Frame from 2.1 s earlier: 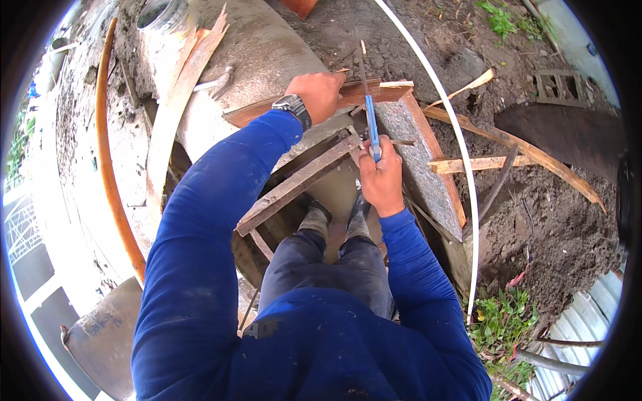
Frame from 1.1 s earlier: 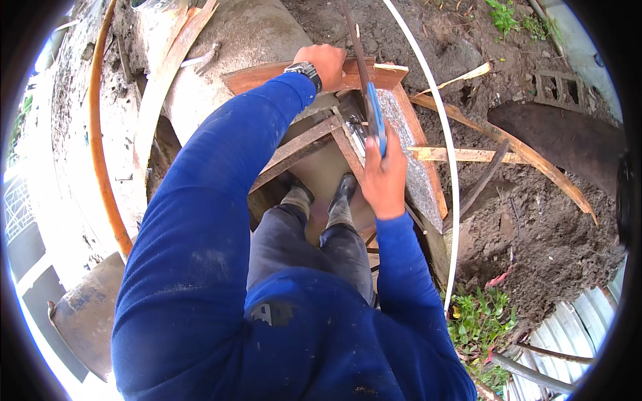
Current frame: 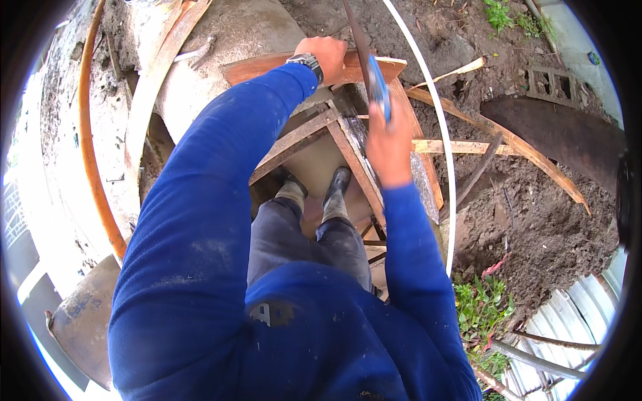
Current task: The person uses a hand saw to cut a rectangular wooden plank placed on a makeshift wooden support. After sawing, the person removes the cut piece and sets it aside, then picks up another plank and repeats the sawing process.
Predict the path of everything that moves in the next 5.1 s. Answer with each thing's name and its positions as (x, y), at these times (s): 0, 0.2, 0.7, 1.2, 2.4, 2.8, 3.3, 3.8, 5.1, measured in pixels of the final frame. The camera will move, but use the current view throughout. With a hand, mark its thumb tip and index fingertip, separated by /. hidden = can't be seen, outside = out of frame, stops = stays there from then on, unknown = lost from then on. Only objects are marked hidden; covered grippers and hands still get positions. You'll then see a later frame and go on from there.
hand saw with blue handle: (369, 62) (366, 81) (365, 57) (366, 41) (369, 98) (364, 41) (362, 38) (365, 55) (482, 142)
short notched plywood board: (313, 68) (307, 66) (312, 64) (317, 63) (309, 63) (319, 62) (317, 60) (316, 62) (320, 49)
left hand: (342, 67)/(335, 56) (335, 61)/(327, 50) (338, 62)/(331, 50) (344, 58)/(338, 46) (336, 57)/(330, 44) (345, 56)/(340, 44) (344, 56)/(339, 45) (342, 56)/(339, 43) (320, 52)/(323, 42)
right hand: (374, 105)/(380, 94) (374, 135)/(381, 117) (370, 100)/(374, 97) (371, 76)/(377, 69) (377, 150)/(384, 136) (366, 73)/(373, 68) (367, 74)/(373, 70) (370, 88)/(375, 84) (457, 224)/(472, 198)

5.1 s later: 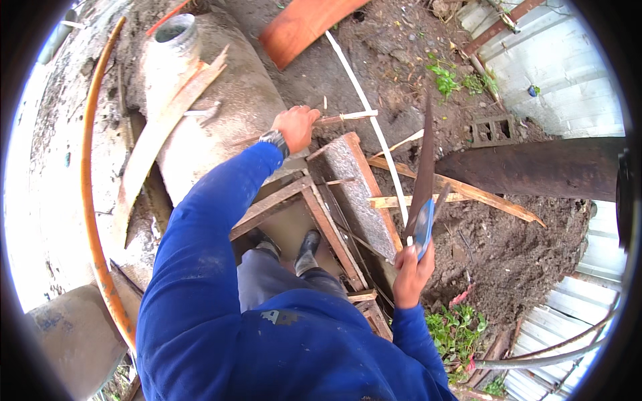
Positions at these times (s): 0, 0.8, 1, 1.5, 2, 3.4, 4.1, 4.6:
hand saw with blue handle: (424, 185) (270, 70) (238, 80) (377, 134) (405, 202) (399, 181) (411, 174) (412, 163)
short notched plywood board: (309, 124) (246, 159) (233, 164) (255, 138) (332, 90) (363, 174) (369, 176) (371, 174)
left hand: (309, 127)/(312, 119) (263, 194)/(251, 160) (235, 166)/(212, 131) (246, 127)/(243, 120) (323, 89)/(318, 82) (353, 155)/(339, 143) (368, 161)/(363, 136) (370, 161)/(365, 136)
right hand: (411, 246)/(422, 228) (290, 135)/(298, 94) (269, 141)/(269, 95) (365, 175)/(379, 155) (393, 244)/(402, 232) (406, 218)/(408, 210) (424, 201)/(422, 194) (432, 184)/(428, 182)

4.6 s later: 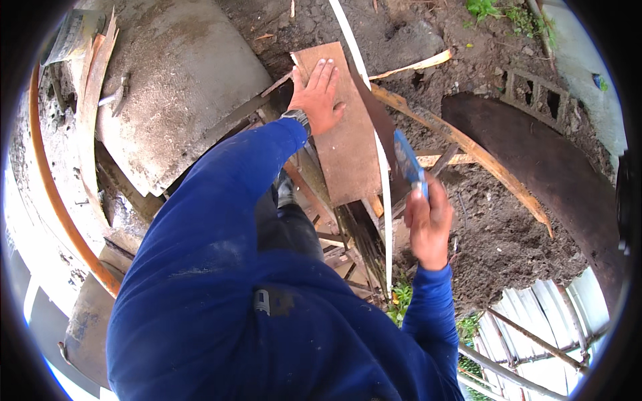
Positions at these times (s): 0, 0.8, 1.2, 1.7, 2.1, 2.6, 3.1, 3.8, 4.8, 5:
hand saw with blue handle: (393, 142) (396, 163) (352, 57) (393, 155) (354, 59) (367, 74) (345, 62) (342, 63) (362, 95) (384, 148)
right hand: (417, 190)/(413, 176) (420, 219)/(417, 203) (360, 76)/(360, 76) (413, 201)/(410, 183) (363, 84)/(364, 81) (375, 104)/(375, 95) (357, 89)/(360, 76) (350, 89)/(353, 80) (372, 127)/(374, 121) (408, 195)/(403, 184)

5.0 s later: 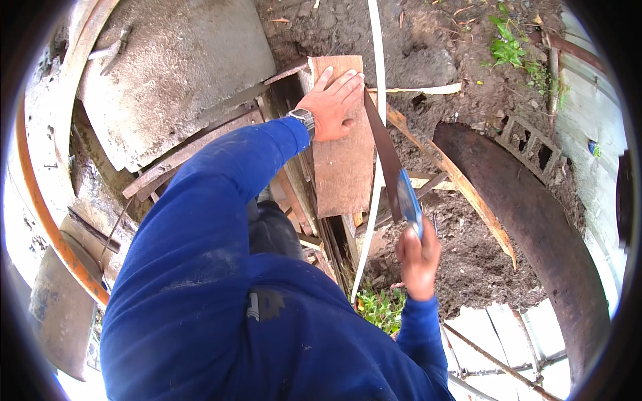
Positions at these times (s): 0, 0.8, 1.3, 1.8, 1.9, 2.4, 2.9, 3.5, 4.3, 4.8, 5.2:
hand saw with blue handle: (393, 170) (395, 161) (376, 96) (458, 189) (431, 201) (396, 286) (346, 309) (79, 62) (107, 13) (78, 39) (84, 40)
short notched plywood board: (340, 136) (343, 136) (345, 135) (343, 136) (342, 136) (341, 169) (38, 245) (95, 255) (90, 247) (84, 238) (79, 202)
left hand: (349, 120)/(361, 83) (348, 121)/(360, 83) (351, 121)/(364, 81) (340, 78)/(335, 46) (339, 74)/(330, 52) (320, 87)/(309, 57) unknown
right hand: (409, 222)/(403, 208) (412, 201)/(406, 197) (392, 121)/(389, 118) (426, 250)/(443, 233) (405, 256)/(420, 239) (370, 306)/(399, 294) (325, 326)/(349, 316) (101, 97)/(92, 77) (133, 33)/(121, 22) (95, 70)/(85, 63) (115, 121)/(112, 115)

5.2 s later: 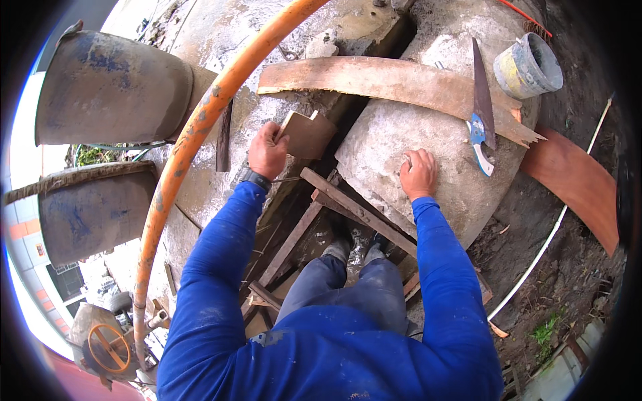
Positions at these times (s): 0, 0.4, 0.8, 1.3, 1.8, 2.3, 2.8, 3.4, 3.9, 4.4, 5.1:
short notched plywood board: (307, 135) (322, 147) (323, 154) (324, 151) (329, 147) (327, 149) (329, 151) (328, 148) (330, 145) (330, 145) (321, 146)
left hand: (286, 138)/(279, 135) (315, 150)/(309, 147) (322, 161)/(316, 159) (326, 154)/(318, 157) (331, 153)/(322, 158) (330, 155)/(322, 159) (332, 159)/(324, 160) (332, 153)/(325, 155) (333, 151)/(327, 153) (334, 153)/(329, 156) (322, 158)/(317, 156)

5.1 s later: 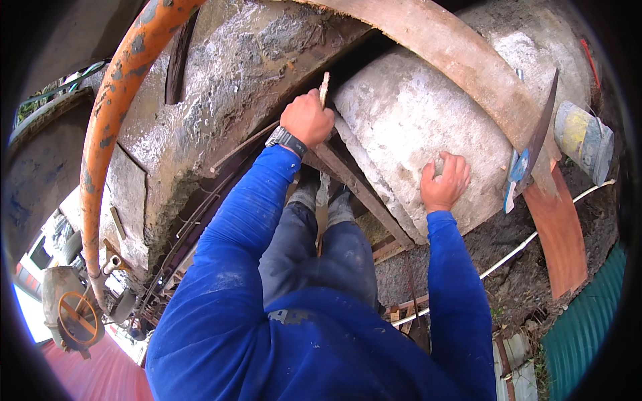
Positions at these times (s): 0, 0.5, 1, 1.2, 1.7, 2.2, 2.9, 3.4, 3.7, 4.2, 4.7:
short notched plywood board: (324, 91) (319, 88) (317, 84) (320, 86) (319, 86) (321, 85) (327, 80) (325, 76) (329, 77) (335, 74) (330, 93)
left hand: (322, 108)/(314, 102) (310, 100)/(303, 88) (322, 97)/(308, 95) (322, 100)/(309, 100) (324, 95)/(313, 102) (327, 95)/(316, 98) (332, 92)/(324, 94) (330, 88)/(319, 93) (332, 89)/(322, 91) (339, 85)/(328, 89) (354, 124)/(343, 103)
right hand: (431, 163)/(441, 154) (430, 162)/(440, 152) (430, 161)/(440, 152) (430, 163)/(440, 154) (430, 163)/(440, 154) (430, 164)/(441, 154) (431, 164)/(442, 154) (430, 163)/(440, 153) (433, 164)/(443, 154) (439, 162)/(447, 152) (377, 117)/(383, 102)

